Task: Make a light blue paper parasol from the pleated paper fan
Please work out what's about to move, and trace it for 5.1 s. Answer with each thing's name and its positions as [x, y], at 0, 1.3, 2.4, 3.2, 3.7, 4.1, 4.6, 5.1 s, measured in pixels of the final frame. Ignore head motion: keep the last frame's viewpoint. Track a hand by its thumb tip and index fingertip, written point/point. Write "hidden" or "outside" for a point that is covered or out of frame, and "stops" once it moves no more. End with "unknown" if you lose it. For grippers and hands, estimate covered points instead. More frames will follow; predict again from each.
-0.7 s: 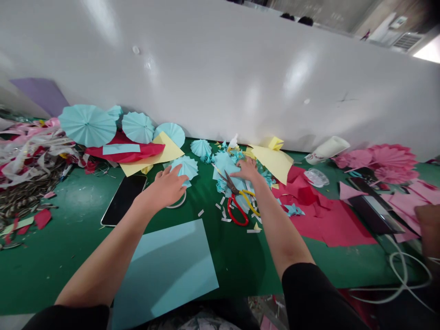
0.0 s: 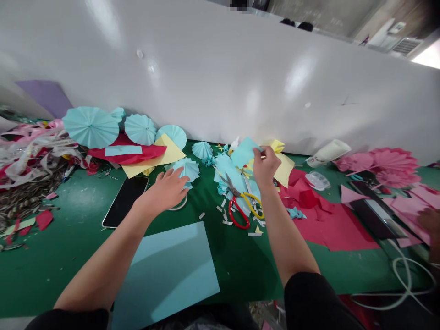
light blue paper strip: [245, 152] [201, 205] [202, 217] [181, 208] [206, 205] [200, 216] [205, 209] [204, 207]
left hand: [187, 187]/[188, 181] [195, 192]/[196, 197] [195, 206]/[192, 208] [163, 195]/[171, 198] [180, 189]/[177, 180] [179, 203]/[181, 200] [193, 220]/[205, 211] [199, 234]/[202, 232]
right hand: [255, 148]/[254, 150] [231, 193]/[232, 184] [227, 208]/[222, 206] [218, 213]/[210, 205] [216, 225]/[207, 223] [202, 238]/[195, 235] [207, 231]/[202, 234] [205, 229]/[203, 232]

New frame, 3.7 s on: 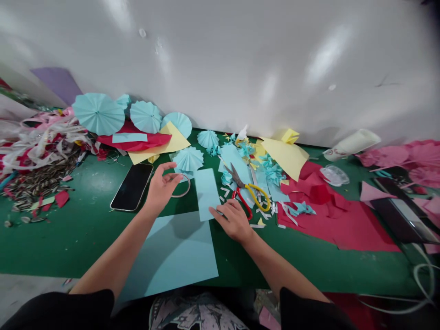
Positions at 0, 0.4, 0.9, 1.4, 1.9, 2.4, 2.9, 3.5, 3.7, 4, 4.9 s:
light blue paper strip: [207, 193] [201, 204] [206, 198] [206, 196] [207, 196] [207, 196] [206, 197] [205, 200] stops
left hand: [182, 176]/[179, 168] [181, 190]/[184, 188] [194, 207]/[206, 200] [200, 221]/[203, 220] [201, 218]/[207, 215] [202, 219]/[207, 216] [203, 223]/[204, 219] [200, 228]/[205, 222] [200, 229]/[205, 222] [202, 232]/[205, 224] [201, 234]/[205, 227]
right hand: [216, 214]/[208, 211] [202, 225]/[196, 222] [207, 219]/[203, 221] [206, 217]/[204, 219] [209, 220]/[205, 219] [211, 231]/[204, 225] [213, 237]/[204, 229] [205, 251]/[202, 232] [206, 250]/[204, 233] [206, 248]/[204, 232] [209, 243]/[205, 233]

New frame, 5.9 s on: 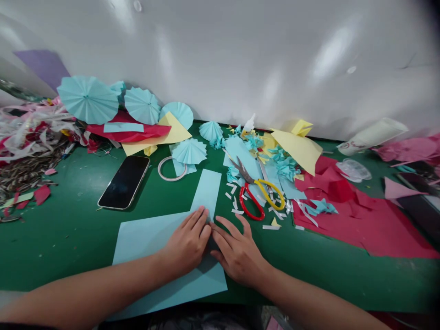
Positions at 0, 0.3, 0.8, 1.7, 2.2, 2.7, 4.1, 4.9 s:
right hand: [212, 249]/[208, 233] [212, 249]/[207, 232] [210, 250]/[208, 235] [208, 252]/[208, 234] [208, 251]/[209, 237] [213, 243]/[212, 229] [202, 246]/[206, 216] [208, 243]/[205, 223]

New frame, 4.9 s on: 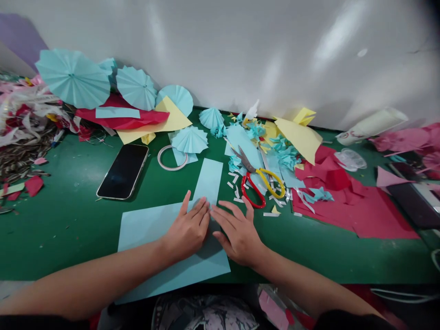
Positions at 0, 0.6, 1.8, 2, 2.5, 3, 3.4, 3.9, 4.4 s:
left hand: [208, 223]/[213, 211] [205, 211]/[211, 205] [201, 204]/[211, 197] [200, 204]/[211, 196] [201, 204]/[211, 197] [201, 205]/[210, 197] [203, 207]/[210, 197] [203, 209]/[209, 198] [207, 203]/[208, 200]
right hand: [213, 231]/[209, 212] [207, 238]/[207, 216] [205, 226]/[205, 202] [205, 228]/[206, 205] [207, 228]/[209, 208] [209, 229]/[211, 211] [206, 228]/[210, 208] [201, 226]/[209, 203] [203, 223]/[208, 203]

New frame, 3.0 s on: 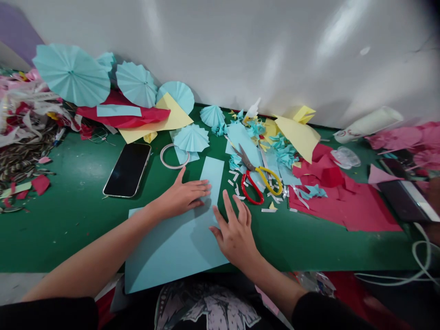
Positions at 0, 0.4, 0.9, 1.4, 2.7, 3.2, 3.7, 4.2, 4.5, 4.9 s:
left hand: [204, 202]/[212, 195] [206, 204]/[212, 195] [205, 206]/[212, 196] [209, 201]/[210, 198] [206, 203]/[210, 197] [204, 208]/[212, 196] [204, 208]/[211, 196] [203, 208]/[212, 191] [204, 208]/[213, 189] [207, 211]/[211, 179]
right hand: [211, 225]/[213, 208] [208, 224]/[212, 205] [204, 222]/[211, 201] [206, 220]/[210, 200] [207, 228]/[207, 207] [204, 226]/[205, 205] [201, 225]/[205, 203] [197, 225]/[204, 200] [195, 227]/[205, 199] [193, 227]/[204, 197]

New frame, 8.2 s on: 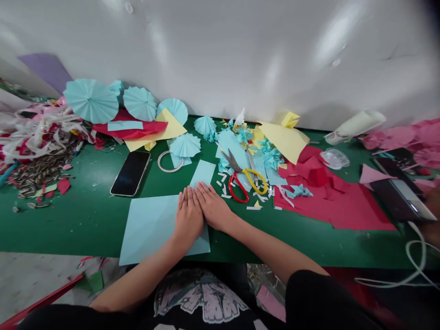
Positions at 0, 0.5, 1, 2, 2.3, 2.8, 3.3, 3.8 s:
left hand: [196, 208]/[195, 191] [196, 202]/[194, 184] [197, 204]/[196, 185] [209, 202]/[205, 185] [214, 208]/[206, 191] [215, 215]/[207, 200] [208, 219]/[200, 202] [199, 218]/[195, 202]
right hand: [200, 206]/[194, 190] [199, 200]/[193, 184] [200, 195]/[193, 180] [212, 190]/[202, 181] [212, 189]/[202, 181] [214, 189]/[202, 181] [209, 192]/[202, 182] [207, 194]/[200, 184]

